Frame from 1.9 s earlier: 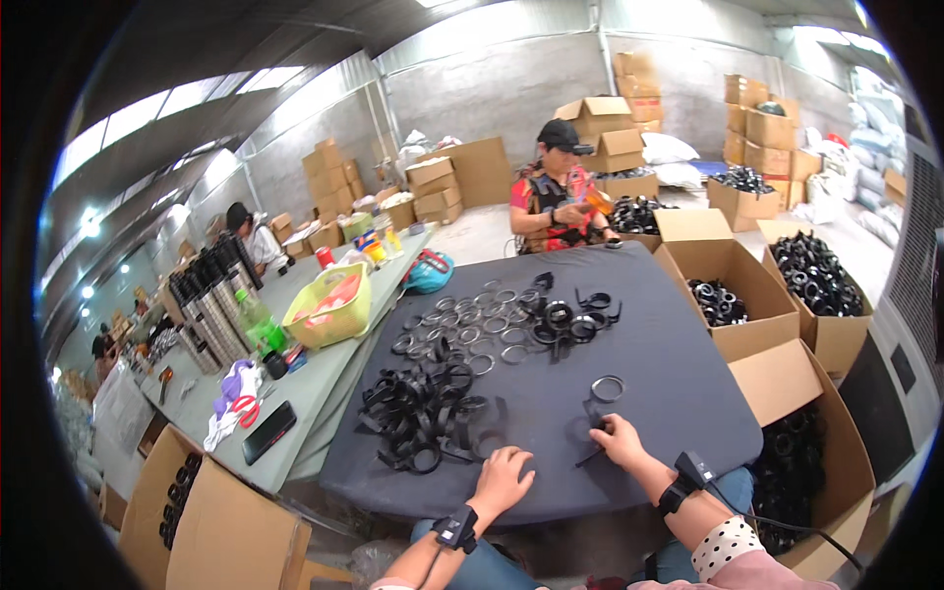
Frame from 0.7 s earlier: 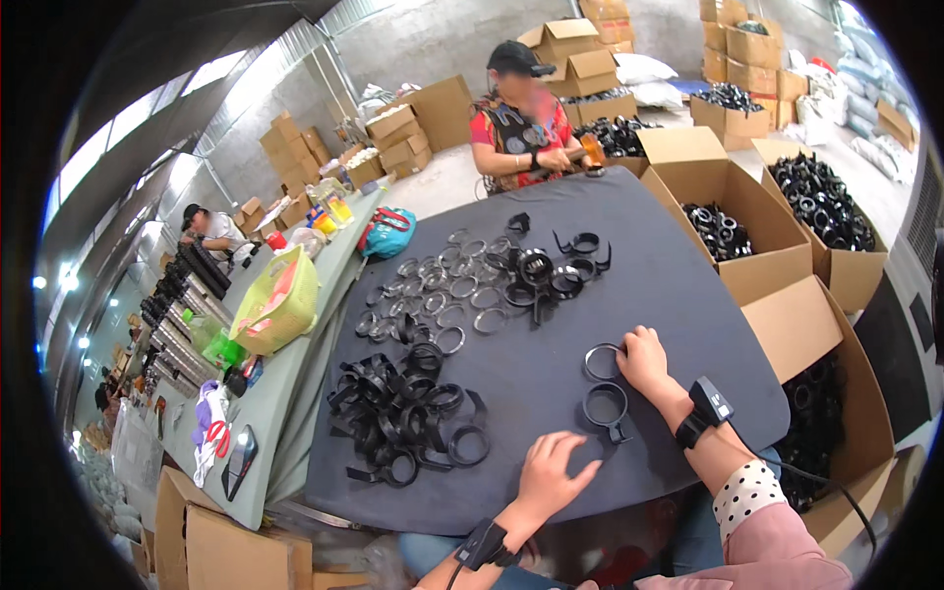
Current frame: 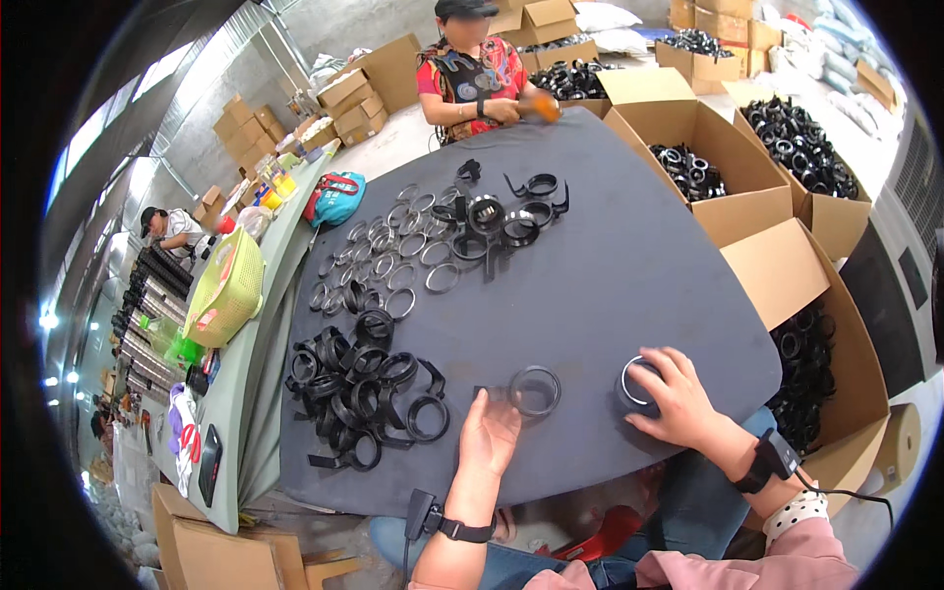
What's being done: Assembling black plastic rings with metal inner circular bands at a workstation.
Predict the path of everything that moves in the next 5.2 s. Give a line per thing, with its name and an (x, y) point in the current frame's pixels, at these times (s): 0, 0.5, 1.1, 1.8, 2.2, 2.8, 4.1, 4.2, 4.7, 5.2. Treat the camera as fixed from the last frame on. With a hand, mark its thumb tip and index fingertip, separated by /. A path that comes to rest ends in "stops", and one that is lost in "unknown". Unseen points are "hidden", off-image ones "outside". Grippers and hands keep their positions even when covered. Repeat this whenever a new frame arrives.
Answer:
black plastic ring with handle: (534, 391) (535, 389) (557, 415) (568, 423) stops
silver metal band: (639, 382) (633, 391) (635, 376) (626, 387) (578, 422) (573, 427) (586, 426) (592, 423) (573, 425) (575, 429)
left hand: (478, 391)/(490, 389) (493, 408)/(469, 398) (527, 418)/(514, 408) (526, 411)/(530, 414) (531, 414)/(534, 419) (538, 418)/(540, 424) (544, 417)/(539, 428) (543, 417)/(540, 427) (540, 417)/(541, 425) (549, 418)/(546, 427)
right hand: (636, 417)/(632, 378) (630, 414)/(624, 360) (638, 394)/(624, 365) (618, 416)/(624, 355) (577, 453)/(570, 398) (578, 456)/(563, 407) (583, 444)/(583, 398) (591, 437)/(591, 393) (567, 447)/(572, 395) (576, 452)/(577, 400)

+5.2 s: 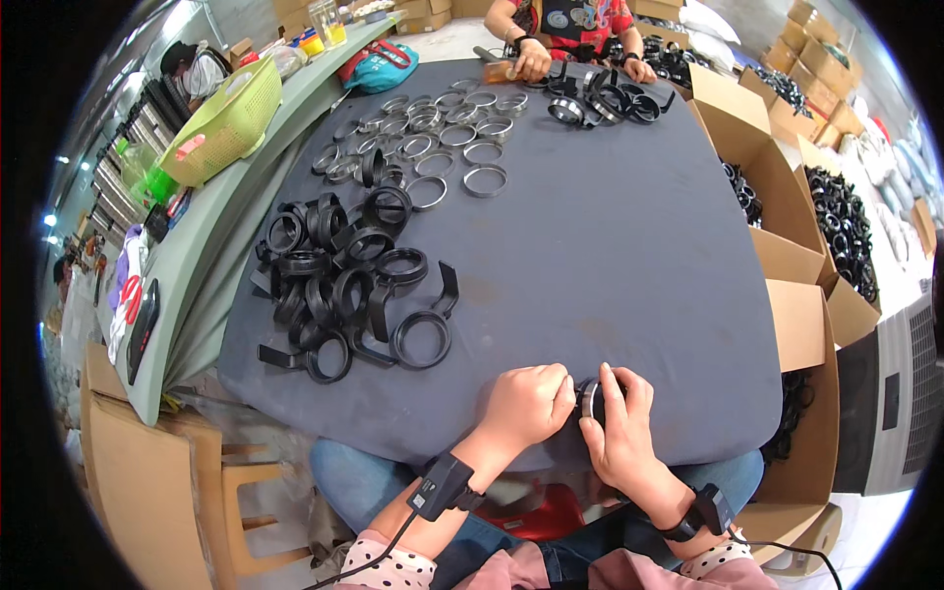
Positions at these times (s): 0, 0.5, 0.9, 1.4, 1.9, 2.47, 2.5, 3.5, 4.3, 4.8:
black plastic ring with handle: (586, 400) (585, 394) (594, 392) (584, 153) (589, 146) (595, 140) stops
silver metal band: (594, 401) (594, 395) (605, 396) (592, 150) stops
black plastic ring with handle: (420, 339) (420, 339) (420, 339) (440, 319) (465, 331) (489, 354) (491, 352) (488, 350) (490, 350) (585, 276)
silver metal band: (484, 180) (484, 180) (484, 180) (484, 180) (529, 232) (605, 368) (605, 370) (501, 355) (495, 350) (594, 279)
left hand: (567, 379)/(557, 387) (572, 375)/(560, 385) (541, 358)/(531, 335) (484, 331)/(471, 302) (494, 338)/(490, 322) (504, 324)/(498, 328) (489, 318)/(490, 325) (460, 313)/(501, 322) (466, 319)/(507, 311) (497, 328)/(498, 315)
right hand: (578, 425)/(603, 370) (577, 421)/(602, 362) (589, 419)/(608, 351) (546, 198)/(566, 164) (553, 244)/(560, 246) (592, 389)/(617, 337) (585, 391)/(607, 338) (490, 383)/(517, 324) (487, 375)/(513, 315) (580, 280)/(599, 257)

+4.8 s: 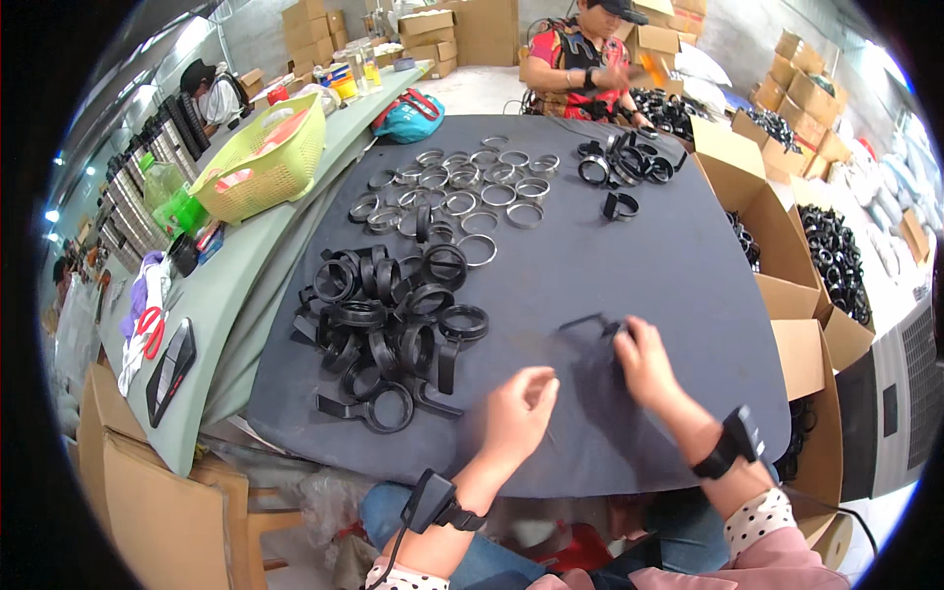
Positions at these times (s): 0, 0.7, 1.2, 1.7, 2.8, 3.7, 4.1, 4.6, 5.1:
black plastic ring with handle: (617, 333) (619, 215) stops
silver metal band: (625, 336) (621, 217) stops
black plastic ring with handle: (463, 323) (522, 354) (544, 362) (575, 379) (586, 392) (595, 411) (593, 414) (587, 416) (640, 288)
silver metal band: (476, 249) (491, 274) (661, 367) (694, 414) (658, 430) (619, 413) (607, 412) (595, 414) (648, 289)
left hand: (550, 384)/(548, 373) (511, 383)/(495, 351) (541, 389)/(514, 352) (571, 403)/(546, 364) (572, 418)/(555, 374) (583, 440)/(565, 409) (588, 440)/(573, 412) (593, 441)/(574, 414) (462, 360)/(430, 327)
right hand: (615, 339)/(628, 317) (498, 297)/(513, 281) (665, 390)/(681, 387) (671, 444)/(715, 382) (637, 452)/(661, 400) (613, 440)/(609, 380) (602, 443)/(596, 386) (590, 442)/(592, 387) (629, 293)/(647, 265)

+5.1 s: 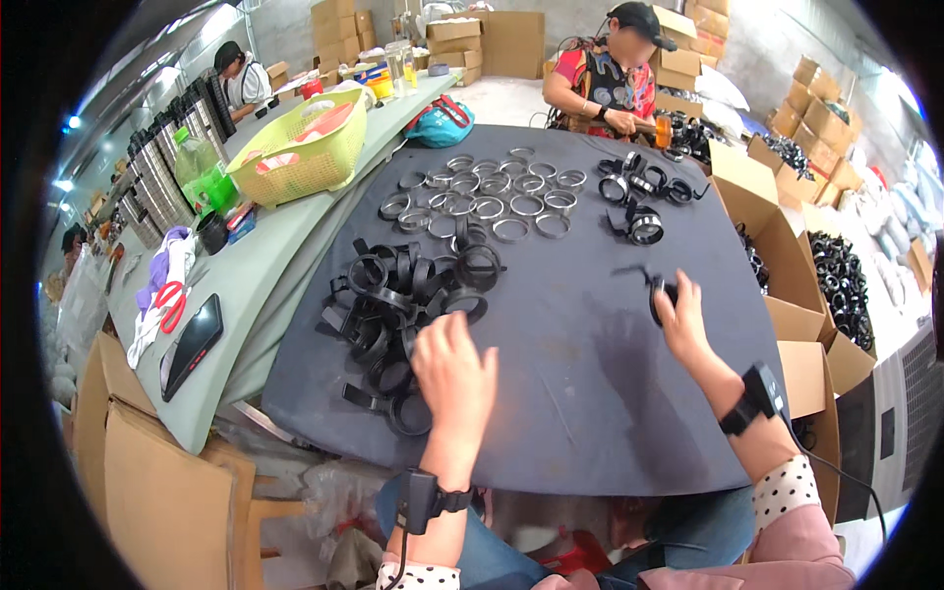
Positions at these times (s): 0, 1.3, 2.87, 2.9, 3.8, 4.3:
black plastic ring with handle: (661, 299) (596, 224) stops
silver metal band: (668, 301) (597, 226) stops
black plastic ring with handle: (462, 307) (573, 398) (604, 420) (603, 419) (601, 418) (641, 308)
silver metal band: (552, 224) (645, 414) (617, 417) (617, 416) (614, 415) (653, 310)
left hand: (491, 357)/(463, 321) (569, 436)/(539, 417) (610, 444)/(584, 437) (608, 445)/(583, 437) (607, 443)/(584, 432) (574, 415)/(556, 374)
right hand: (649, 304)/(667, 279) (650, 416)/(658, 398) (601, 442)/(610, 393) (602, 441)/(610, 392) (595, 439)/(601, 389) (644, 332)/(654, 289)

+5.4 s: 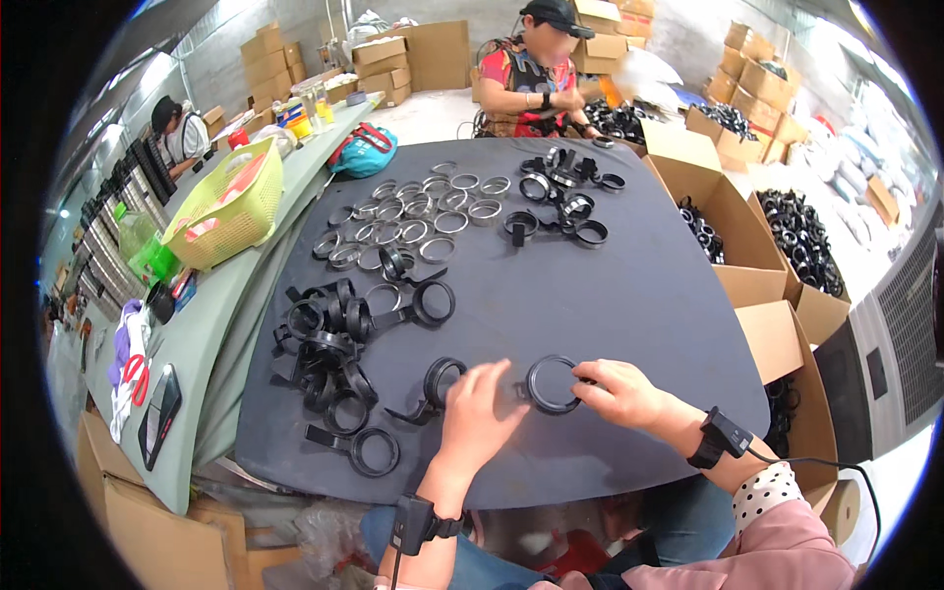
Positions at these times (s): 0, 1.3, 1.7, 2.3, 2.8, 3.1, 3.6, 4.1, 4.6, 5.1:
black plastic ring with handle: (553, 383) (564, 418) (628, 423) (831, 536) hidden hidden hidden hidden hidden hidden
black plastic ring with handle: (445, 383) (445, 383) (441, 380) (436, 375) (433, 372) (498, 360) (494, 393) (494, 388) (515, 384) (515, 386)
silver metal band: (437, 251) (437, 251) (437, 251) (437, 251) (437, 251) (437, 251) (437, 251) (511, 286) (633, 412) (610, 417)
left hand: (518, 404)/(499, 369) (552, 431)/(533, 406) (500, 408)/(487, 391) (451, 418)/(427, 382) (428, 407)/(420, 385) (484, 392)/(470, 379) (515, 427)/(491, 405) (507, 423)/(483, 407) (506, 414)/(485, 401) (504, 413)/(487, 399)
right hand: (586, 398)/(579, 386) (560, 450)/(549, 396) (619, 450)/(625, 402) (831, 532)/(827, 544) outside (827, 438)/(826, 434) (468, 275)/(461, 264) (537, 309)/(544, 301) (649, 427)/(656, 414) (593, 447)/(613, 392)

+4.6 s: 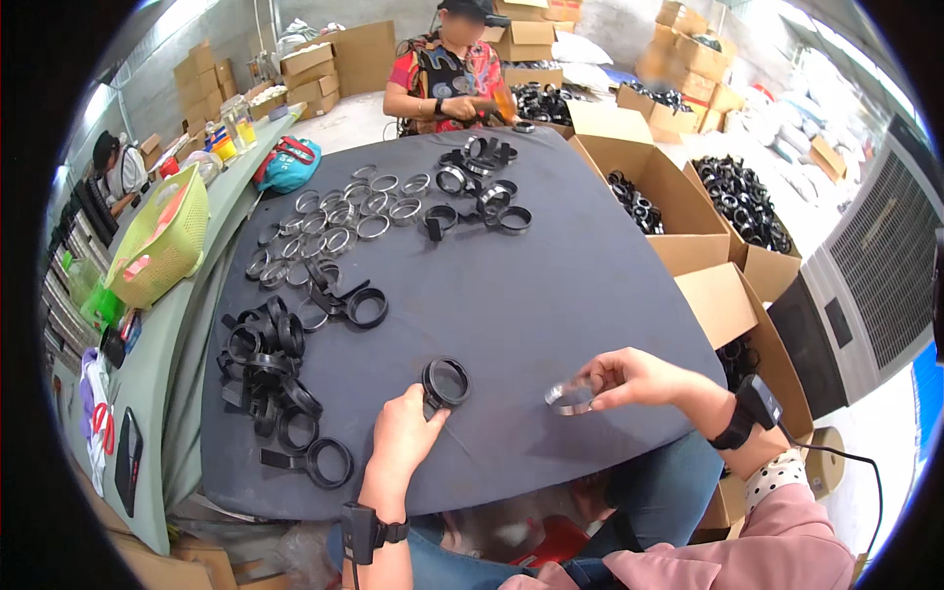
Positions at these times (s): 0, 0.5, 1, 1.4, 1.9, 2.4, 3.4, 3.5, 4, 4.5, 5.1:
black plastic ring with handle: (445, 382) (445, 383) (448, 380) (447, 381) (451, 391) (466, 402) (454, 403) (454, 403) (442, 385) (461, 261) (461, 261)
silver metal band: (571, 395) (551, 402) (558, 393) (553, 407) (562, 413) (530, 391) (463, 395) (460, 392) (449, 376) (457, 260) (457, 260)
black plastic ring with handle: (366, 307) (366, 307) (366, 307) (366, 307) (366, 307) (366, 307) (366, 307) (366, 307) (366, 307) (375, 309) (340, 374)
left hand: (447, 412)/(425, 402) (445, 411)/(426, 399) (447, 410)/(428, 400) (445, 409)/(428, 398) (451, 416)/(437, 403) (456, 425)/(446, 415) (456, 423)/(443, 419) (455, 426)/(444, 421) (453, 415)/(432, 386) (417, 392)/(366, 360) (363, 372)/(337, 349)
right hand: (593, 408)/(600, 394) (541, 434)/(554, 376) (565, 421)/(554, 354) (566, 432)/(542, 370) (553, 442)/(547, 392) (538, 411)/(518, 369) (459, 427)/(454, 373) (461, 429)/(452, 377) (463, 392)/(455, 340) (395, 337)/(392, 322) (348, 335)/(344, 318)

